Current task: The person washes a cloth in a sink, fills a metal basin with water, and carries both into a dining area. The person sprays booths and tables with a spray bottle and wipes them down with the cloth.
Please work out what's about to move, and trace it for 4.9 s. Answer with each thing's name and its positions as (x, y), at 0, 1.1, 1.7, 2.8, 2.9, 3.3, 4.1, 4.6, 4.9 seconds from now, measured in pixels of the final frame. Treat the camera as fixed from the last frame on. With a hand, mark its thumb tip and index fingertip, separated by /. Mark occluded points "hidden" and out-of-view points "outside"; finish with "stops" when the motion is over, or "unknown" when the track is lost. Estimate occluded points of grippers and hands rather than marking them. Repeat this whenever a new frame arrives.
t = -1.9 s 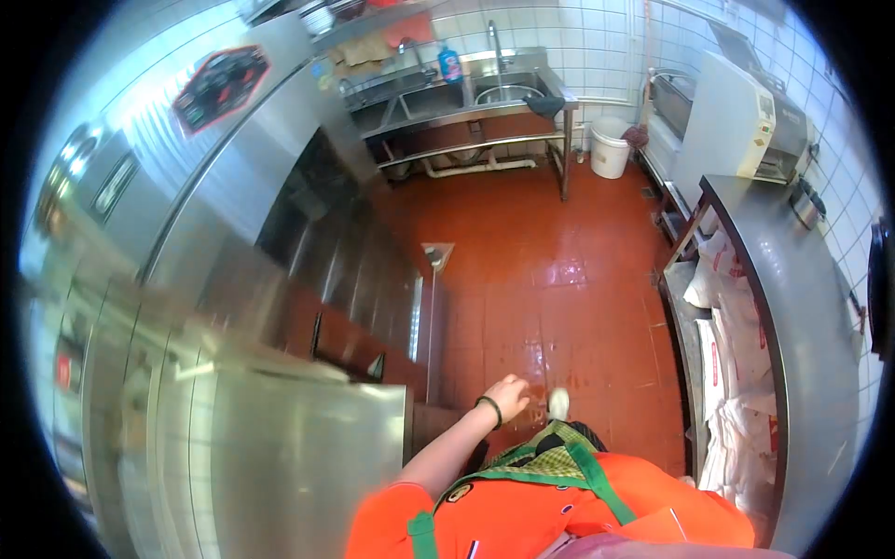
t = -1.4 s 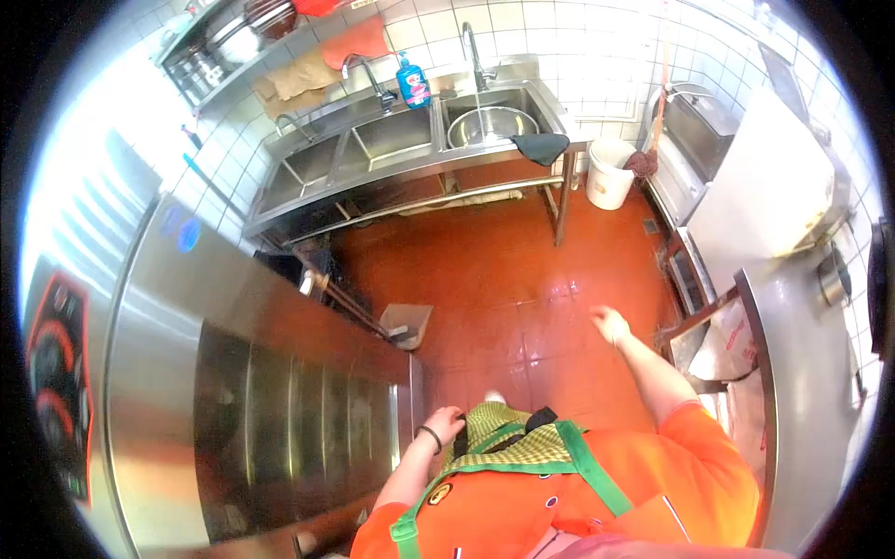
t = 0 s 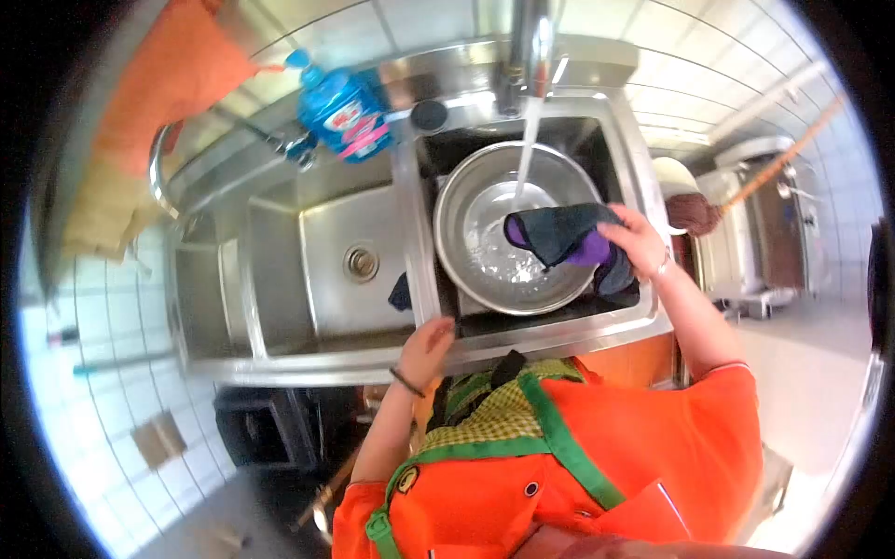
blue cloth: (401, 292) (429, 262) (300, 254) (275, 221) (268, 211) (248, 207) (272, 262) (289, 250) (270, 241)
dark grey and purple cloth: (571, 240) (660, 192) stops
chrome faucet handle: (301, 147) (301, 147) (301, 147) (301, 147) (301, 147) (310, 123) (256, 138) stops
left hand: (451, 339)/(452, 324) (274, 338)/(274, 327) (293, 261)/(307, 256) (234, 203)/(237, 194) (230, 193)/(235, 183) (209, 203)/(215, 190) (258, 242)/(273, 242) (265, 250)/(273, 243) (257, 235)/(274, 232)
right hand: (600, 226)/(597, 212) (391, 288)/(398, 277) (280, 299)/(280, 291) (587, 110)/(594, 106) (575, 168)/(579, 162) (282, 161)/(271, 145) (236, 287)/(247, 281) (269, 232)/(281, 225) (238, 279)/(249, 271)

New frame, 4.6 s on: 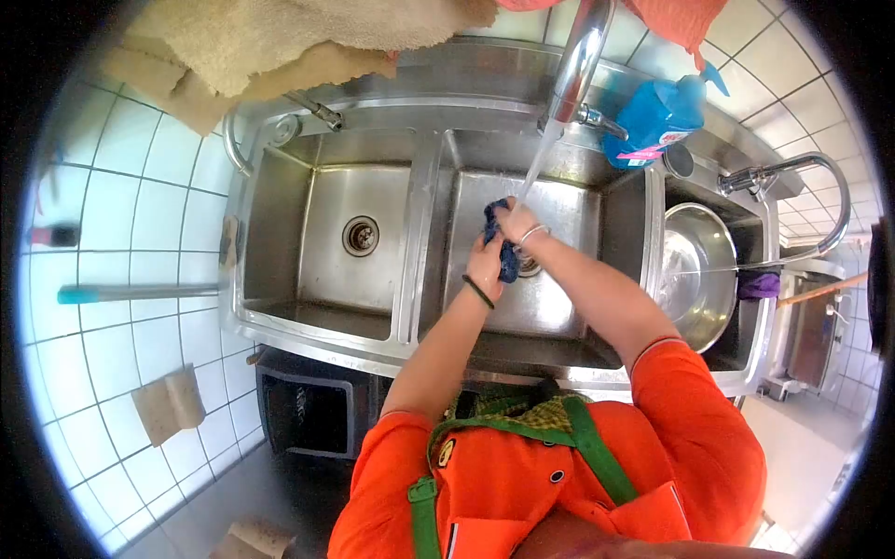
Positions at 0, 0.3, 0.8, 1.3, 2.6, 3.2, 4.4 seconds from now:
blue cloth: (501, 238) (499, 222) (507, 232) (492, 208) (668, 195) (685, 134) hidden
left hand: (496, 231)/(497, 225) (485, 209)/(509, 214) (483, 205)/(508, 204) (500, 212)/(501, 212) (700, 172)/(712, 166) (722, 115)/(721, 98) (471, 192)/(488, 192)
right hand: (495, 210)/(501, 206) (478, 262)/(484, 253) (502, 211)/(500, 200) (484, 223)/(494, 212) (725, 121)/(719, 102) (682, 64)/(669, 61) (476, 194)/(486, 180)

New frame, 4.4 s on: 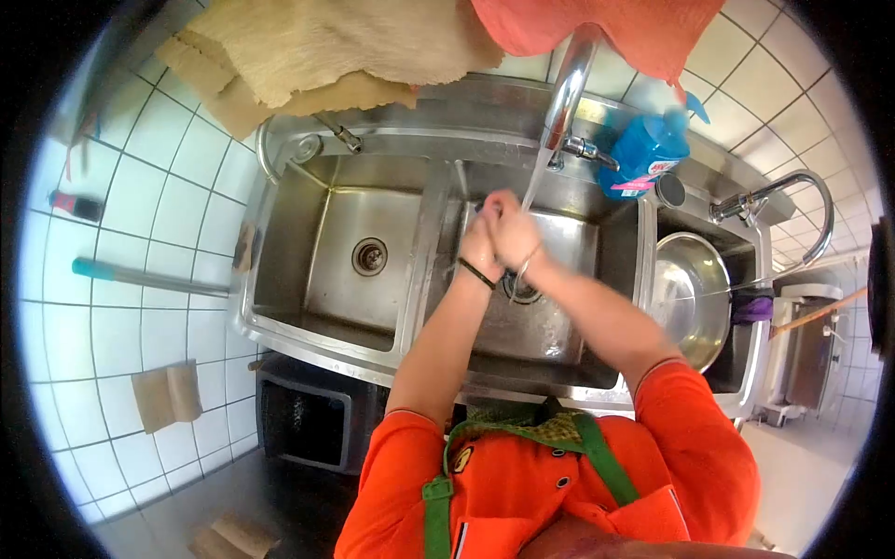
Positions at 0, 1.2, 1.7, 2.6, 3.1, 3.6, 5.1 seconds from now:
blue cloth: hidden (513, 263) (485, 248) (492, 236) (504, 243) (501, 233) (528, 246)
left hand: (481, 213)/(497, 214) (498, 233)/(518, 237) (489, 246)/(499, 244) (490, 236)/(506, 235) (485, 248)/(463, 232) (512, 238)/(502, 211) (498, 241)/(490, 229)
right hand: (486, 214)/(496, 202) (513, 222)/(504, 232) (486, 252)/(492, 245) (476, 215)/(488, 224) (488, 222)/(494, 220) (508, 234)/(503, 221) (488, 247)/(479, 242)

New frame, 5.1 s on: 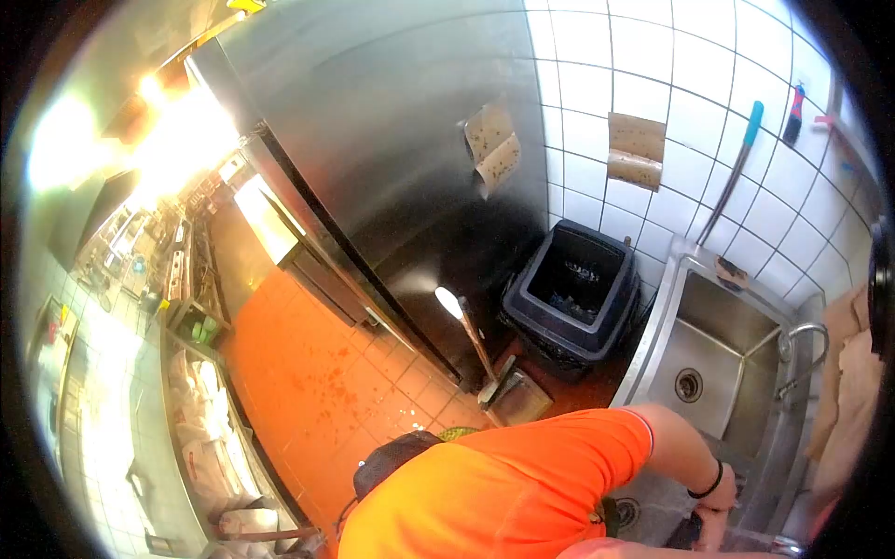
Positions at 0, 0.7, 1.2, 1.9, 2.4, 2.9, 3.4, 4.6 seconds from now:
blue cloth: (688, 531) (718, 506) (715, 518) (709, 535) (724, 510) (710, 539) (726, 514) (691, 537)
left hand: (703, 508)/(711, 502) (714, 498)/(723, 512) (712, 514)/(715, 512) (719, 517)/(730, 532) (715, 505)/(739, 509) (731, 512)/(742, 526) (718, 510)/(731, 508) (679, 538)/(696, 528)
right hand: (705, 499)/(708, 492) (706, 510)/(713, 501) (708, 519)/(729, 520) (711, 519)/(711, 522) (717, 511)/(735, 510) (719, 520)/(717, 516) (719, 517)/(742, 512) (682, 547)/(704, 542)

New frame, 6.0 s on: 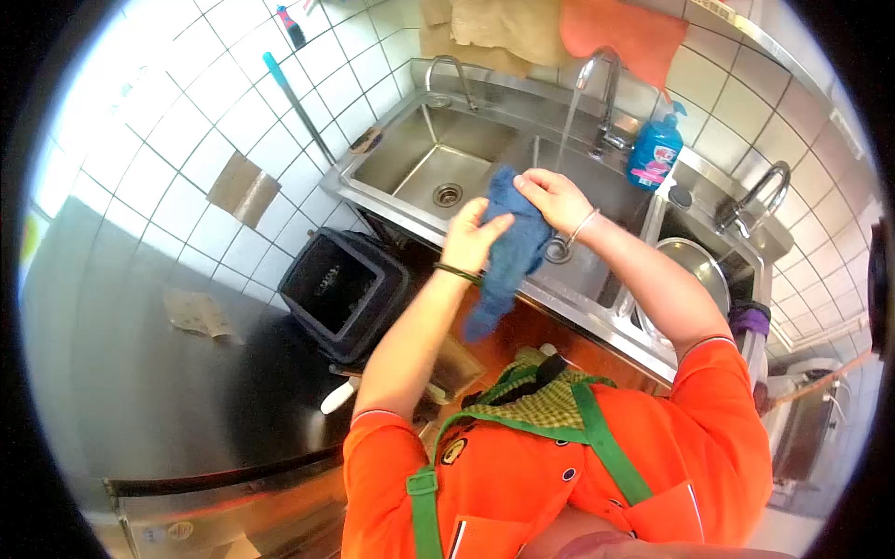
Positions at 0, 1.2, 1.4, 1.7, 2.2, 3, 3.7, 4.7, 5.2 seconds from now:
blue cloth: (509, 249) (539, 283) (548, 264) (588, 291) (644, 289) (581, 416) (647, 349) (665, 346) (669, 417)
round metal basin: (685, 286) (685, 286) (685, 286) (685, 286) (685, 286) (685, 286) (679, 299) (693, 297) (694, 322)
left hand: (512, 221)/(505, 208) (555, 249)/(570, 240) (557, 239)/(566, 223) (612, 257)/(609, 245) (656, 297)/(657, 286) (580, 398)/(570, 393) (654, 332)/(644, 335) (670, 312)/(662, 317) (669, 386)/(665, 381)
right hand: (514, 188)/(515, 196) (573, 261)/(562, 245) (569, 249)/(551, 237) (594, 281)/(591, 278) (745, 256)/(744, 253) (644, 192)/(652, 175) (710, 273)/(705, 264) (735, 265)/(736, 269) (734, 255)/(731, 253)

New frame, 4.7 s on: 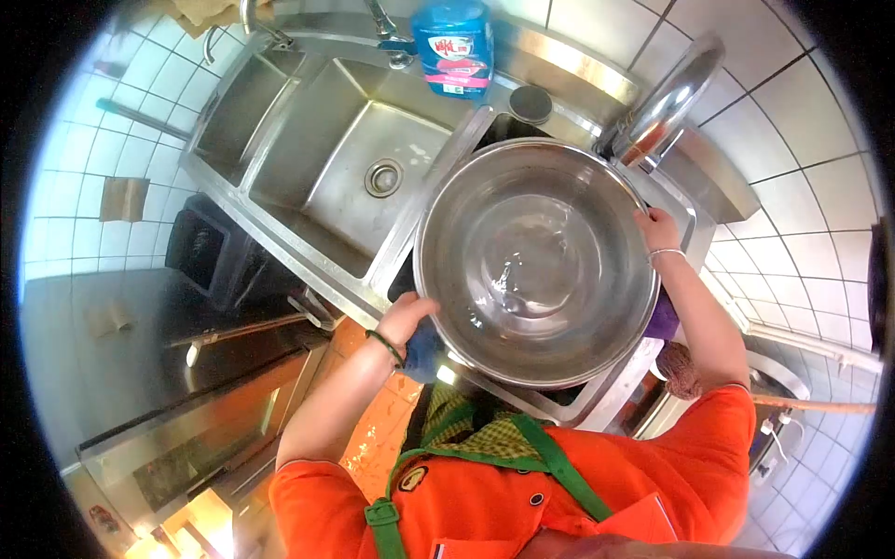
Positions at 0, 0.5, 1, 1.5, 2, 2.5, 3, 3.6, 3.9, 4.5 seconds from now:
blue cloth: (421, 352) (367, 459) outside outside outside outside (214, 541) (195, 544) (192, 510) (217, 544)
round metal basin: (536, 261) (458, 332) (331, 499) (287, 550) (249, 555) (214, 530) (194, 511) stops
left hand: (435, 304)/(438, 303) (354, 430)/(369, 415) outside/(327, 558) outside outside outside/(226, 558) (200, 535)/(203, 533) (195, 536)/(188, 533) (218, 546)/(216, 543) (217, 553)/(214, 550)
right hand: (634, 213)/(640, 217) (581, 214)/(587, 206) (311, 389)/(314, 379) (236, 508)/(233, 500) (209, 515)/(210, 512) (187, 489)/(188, 488) (174, 473)/(175, 472) (202, 548)/(197, 546) (196, 514)/(189, 508) (218, 544)/(218, 544)

